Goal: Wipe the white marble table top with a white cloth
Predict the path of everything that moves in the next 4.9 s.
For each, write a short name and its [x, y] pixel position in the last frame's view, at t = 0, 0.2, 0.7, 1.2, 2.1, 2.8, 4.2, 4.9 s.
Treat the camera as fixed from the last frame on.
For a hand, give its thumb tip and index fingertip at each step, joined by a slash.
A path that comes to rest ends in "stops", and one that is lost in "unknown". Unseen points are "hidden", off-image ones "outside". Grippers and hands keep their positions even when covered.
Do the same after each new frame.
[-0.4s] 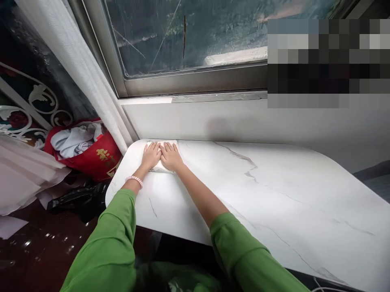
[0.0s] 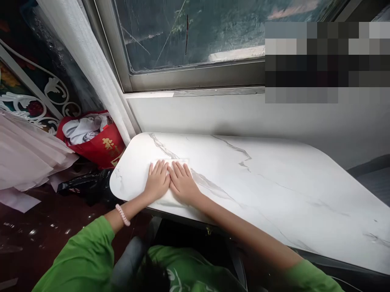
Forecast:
white cloth: [169, 181] [172, 190] [175, 140] [180, 147] [207, 202] [206, 201] [210, 143] [249, 206]
left hand: [167, 173]/[168, 163] [170, 184]/[172, 171] [173, 136]/[175, 130] [179, 142]/[179, 135] unknown
right hand: [169, 179]/[167, 166] [173, 189]/[170, 174] [176, 137]/[175, 130] [182, 143]/[180, 136] [210, 195]/[203, 178] [210, 195]/[204, 178] [212, 140]/[209, 132] [256, 202]/[246, 180]

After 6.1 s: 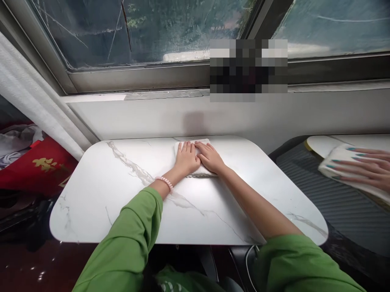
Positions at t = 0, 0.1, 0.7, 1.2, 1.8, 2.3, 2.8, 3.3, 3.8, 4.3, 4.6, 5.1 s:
white cloth: [196, 158] [202, 173] [231, 214] [212, 163] [251, 187] [280, 205] [243, 150] [245, 147] [295, 208] [260, 188] [230, 160] [221, 151]
left hand: [197, 156]/[193, 144] [204, 169]/[197, 154] [237, 214]/[227, 189] [214, 158]/[209, 146] [256, 184]/[247, 167] [292, 204]/[277, 180] [248, 147]/[241, 136] [250, 144]/[242, 134] [307, 210]/[292, 185] [268, 186]/[260, 167] [233, 155]/[230, 144] [221, 148]/[220, 139]
right hand: [199, 154]/[192, 145] [204, 167]/[196, 155] [236, 209]/[226, 188] [216, 156]/[209, 147] [257, 182]/[245, 169] [288, 199]/[272, 180] [248, 145]/[238, 137] [249, 144]/[241, 135] [303, 205]/[293, 182] [269, 183]/[257, 166] [235, 154]/[228, 143] [225, 146]/[216, 138]

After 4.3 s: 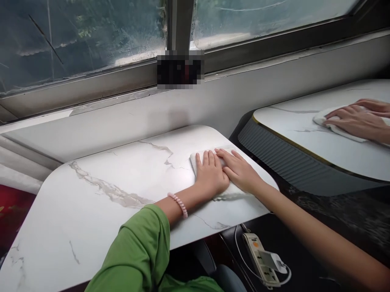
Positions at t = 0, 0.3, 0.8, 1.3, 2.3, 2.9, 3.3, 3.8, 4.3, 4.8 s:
white cloth: [219, 173] [193, 152] [183, 145] [211, 197] [160, 148] [174, 206] [164, 212] [135, 159] [134, 167] [135, 237]
left hand: [223, 169]/[215, 153] [192, 147]/[189, 137] [182, 143]/[180, 134] [213, 194]/[203, 174] [157, 144]/[159, 136] [174, 203]/[170, 183] [165, 208]/[163, 187] [132, 155]/[133, 148] [131, 164]/[131, 155] [133, 232]/[134, 208]
right hand: [225, 166]/[213, 153] [194, 146]/[187, 137] [185, 140]/[177, 134] [213, 190]/[199, 174] [161, 143]/[157, 138] [175, 202]/[166, 183] [166, 205]/[158, 188] [135, 154]/[133, 148] [134, 163]/[132, 154] [138, 232]/[132, 208]

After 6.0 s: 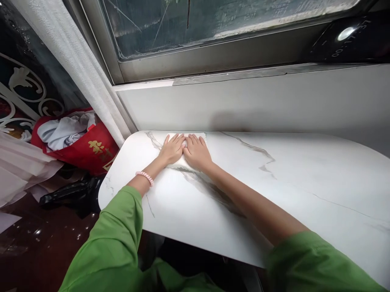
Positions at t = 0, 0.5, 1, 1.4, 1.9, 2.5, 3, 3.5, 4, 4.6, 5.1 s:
white cloth: [185, 152] [175, 212] [157, 166] [154, 143] [151, 163] [132, 217] [128, 177] [139, 141] [129, 161] [120, 197] [146, 151]
left hand: [183, 145]/[186, 138] [172, 203]/[177, 184] [155, 158]/[158, 150] [152, 137]/[155, 131] [149, 156]/[154, 147] [127, 210]/[132, 191] [126, 170]/[130, 159] [140, 135]/[143, 129] [127, 153]/[132, 144] [117, 190]/[121, 175] [144, 146]/[146, 139]
right hand: [185, 146]/[185, 138] [175, 205]/[172, 182] [158, 161]/[158, 149] [154, 139]/[155, 130] [151, 159]/[153, 148] [127, 216]/[130, 192] [125, 174]/[129, 159] [138, 137]/[143, 128] [126, 157]/[131, 145] [115, 194]/[120, 176] [147, 146]/[145, 139]

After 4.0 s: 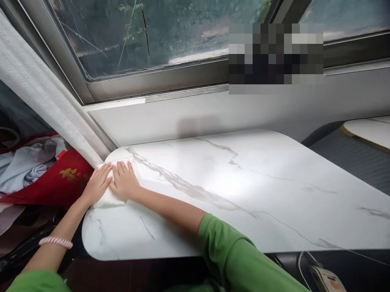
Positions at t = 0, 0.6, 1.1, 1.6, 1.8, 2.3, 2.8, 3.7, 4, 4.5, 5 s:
white cloth: [114, 184] [111, 231] [131, 169] [140, 159] [140, 173] [167, 235] [157, 163] [185, 198] [206, 234] [188, 172] [184, 148]
left hand: [110, 176]/[114, 165] [105, 224]/[108, 203] [128, 164]/[128, 156] [136, 154]/[138, 147] [138, 166]/[139, 157] [162, 224]/[160, 202] [155, 158]/[156, 150] [182, 190]/[177, 175] [204, 226]/[196, 201] [187, 164]/[184, 154] [182, 142]/[181, 136]
right hand: [111, 181]/[114, 166] [105, 230]/[107, 206] [131, 164]/[128, 157] [139, 155]/[137, 148] [140, 168]/[138, 159] [166, 231]/[158, 206] [158, 159]/[155, 151] [187, 193]/[178, 178] [209, 232]/[196, 207] [189, 167]/[183, 156] [186, 144]/[181, 138]

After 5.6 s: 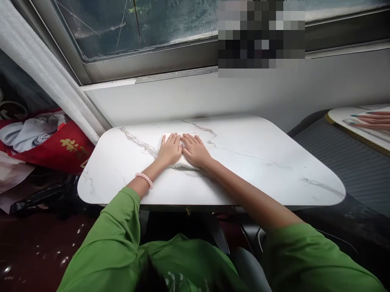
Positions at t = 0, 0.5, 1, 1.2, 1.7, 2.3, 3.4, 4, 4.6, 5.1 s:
white cloth: [182, 152] [202, 186] [197, 146] [196, 133] [200, 133] [240, 179] [225, 126] [304, 183] [277, 150] [252, 120]
left hand: [180, 144]/[180, 136] [203, 178]/[199, 163] [195, 139]/[194, 131] [194, 127]/[194, 121] [198, 127]/[198, 121] [244, 178]/[234, 158] [226, 120]/[223, 114] [314, 180]/[295, 159] [282, 144]/[273, 131] [254, 113]/[250, 108]
right hand: [183, 147]/[180, 138] [205, 182]/[198, 167] [198, 141]/[193, 134] [197, 129]/[193, 123] [201, 130]/[197, 123] [243, 179]/[234, 159] [228, 123]/[223, 116] [307, 180]/[293, 159] [283, 145]/[269, 133] [257, 115]/[248, 110]

